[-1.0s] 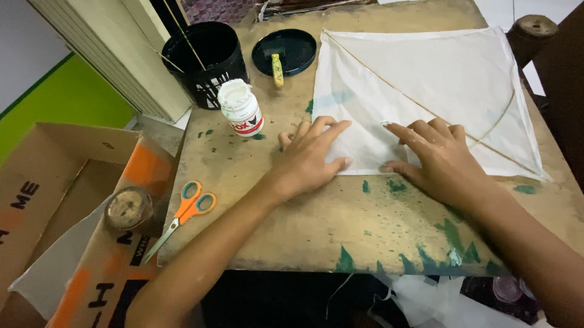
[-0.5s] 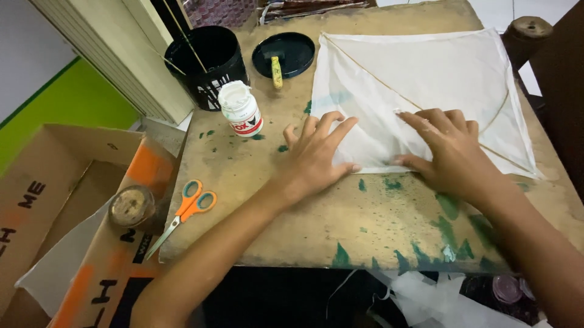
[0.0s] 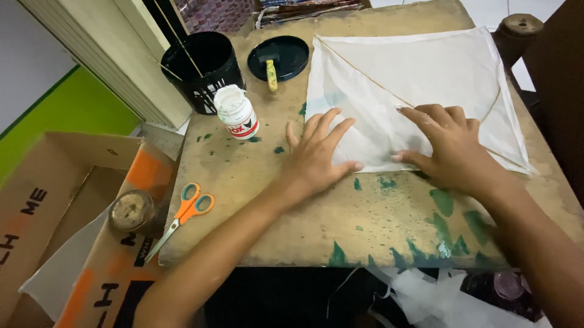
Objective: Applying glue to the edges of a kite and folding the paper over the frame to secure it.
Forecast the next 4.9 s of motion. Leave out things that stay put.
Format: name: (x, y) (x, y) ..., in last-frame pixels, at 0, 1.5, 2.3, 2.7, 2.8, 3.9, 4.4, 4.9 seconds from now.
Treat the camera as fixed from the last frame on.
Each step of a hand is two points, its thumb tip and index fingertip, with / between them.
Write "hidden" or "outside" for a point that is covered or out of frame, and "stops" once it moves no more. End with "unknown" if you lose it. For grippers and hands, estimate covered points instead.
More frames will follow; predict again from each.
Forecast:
left hand: (362, 167)/(352, 124) (309, 174)/(303, 114) (310, 169)/(304, 115) (303, 161)/(304, 110) (303, 160)/(305, 110) (297, 153)/(301, 109) (295, 148)/(299, 116) (312, 170)/(313, 146)
right hand: (395, 159)/(400, 110) (329, 163)/(327, 122) (323, 175)/(321, 139) (322, 173)/(323, 141) (323, 173)/(322, 140) (328, 165)/(325, 137) (333, 154)/(328, 131) (347, 153)/(343, 121)

